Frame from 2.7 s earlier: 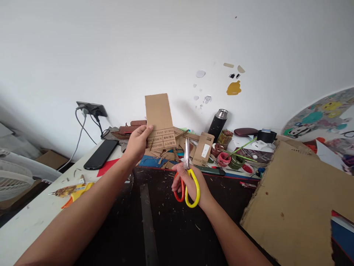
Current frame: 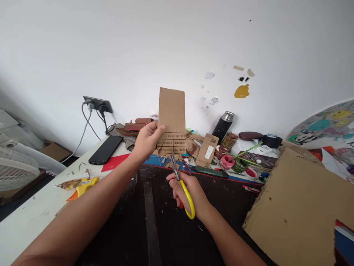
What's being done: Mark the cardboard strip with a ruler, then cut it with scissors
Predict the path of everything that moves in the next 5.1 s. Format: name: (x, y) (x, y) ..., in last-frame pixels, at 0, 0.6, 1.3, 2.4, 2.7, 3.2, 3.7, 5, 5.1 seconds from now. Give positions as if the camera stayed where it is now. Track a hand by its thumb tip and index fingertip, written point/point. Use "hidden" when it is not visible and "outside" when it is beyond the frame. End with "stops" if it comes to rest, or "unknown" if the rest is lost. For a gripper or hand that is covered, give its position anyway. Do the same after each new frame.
right hand: (167, 179)/(166, 181) (167, 179)/(166, 181) (167, 179)/(166, 181) (167, 176)/(169, 185) (168, 175)/(171, 187) (169, 176)/(173, 187) (168, 177)/(170, 187) (168, 178)/(174, 187) (169, 177)/(176, 188)

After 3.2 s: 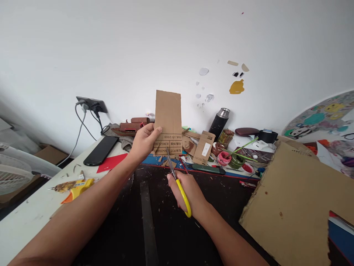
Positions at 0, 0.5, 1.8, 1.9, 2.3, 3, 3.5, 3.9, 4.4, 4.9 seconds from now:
right hand: (165, 175)/(169, 186) (164, 176)/(166, 186) (164, 176)/(170, 186) (165, 176)/(172, 186) (167, 177)/(172, 187) (158, 182)/(165, 185) (162, 177)/(166, 182) (166, 175)/(171, 184) (167, 175)/(172, 185) (169, 175)/(170, 185)

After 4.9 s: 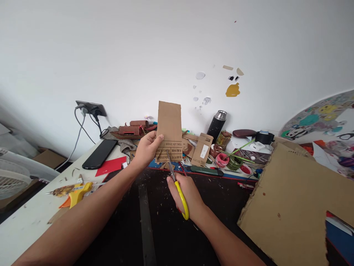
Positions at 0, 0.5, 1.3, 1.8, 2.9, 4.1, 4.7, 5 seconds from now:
right hand: (167, 177)/(169, 188) (164, 180)/(169, 188) (158, 186)/(165, 186) (158, 184)/(166, 186) (163, 180)/(168, 189) (159, 183)/(165, 187) (160, 182)/(166, 187) (162, 181)/(169, 187)

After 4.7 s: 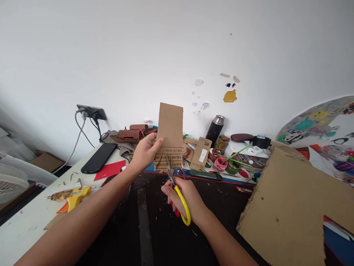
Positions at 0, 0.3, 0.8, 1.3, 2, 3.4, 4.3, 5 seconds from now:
right hand: (160, 186)/(165, 191) (161, 185)/(168, 191) (164, 184)/(174, 194) (167, 184)/(172, 194) (166, 185)/(168, 194) (155, 193)/(164, 195) (162, 186)/(168, 196) (165, 187)/(166, 196)

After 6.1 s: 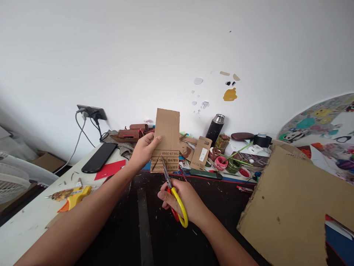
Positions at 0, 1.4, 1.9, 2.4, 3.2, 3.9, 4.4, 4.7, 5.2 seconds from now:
right hand: (151, 194)/(162, 194) (159, 186)/(166, 193) (160, 186)/(167, 193) (162, 186)/(166, 192) (156, 188)/(165, 192) (153, 199)/(163, 190) (152, 203)/(163, 191) (151, 205)/(162, 190) (151, 207)/(162, 189)

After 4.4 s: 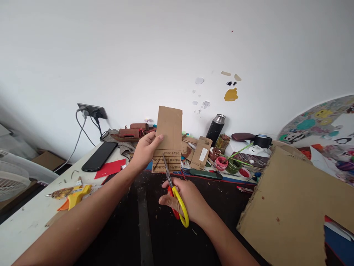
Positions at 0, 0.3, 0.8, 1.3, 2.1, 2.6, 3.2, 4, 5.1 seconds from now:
right hand: (152, 202)/(162, 190) (151, 204)/(162, 190) (151, 206)/(162, 188) (151, 210)/(162, 187) (150, 214)/(161, 186) (150, 214)/(161, 185) (155, 193)/(162, 188) (162, 184)/(168, 190) (164, 184)/(169, 192)

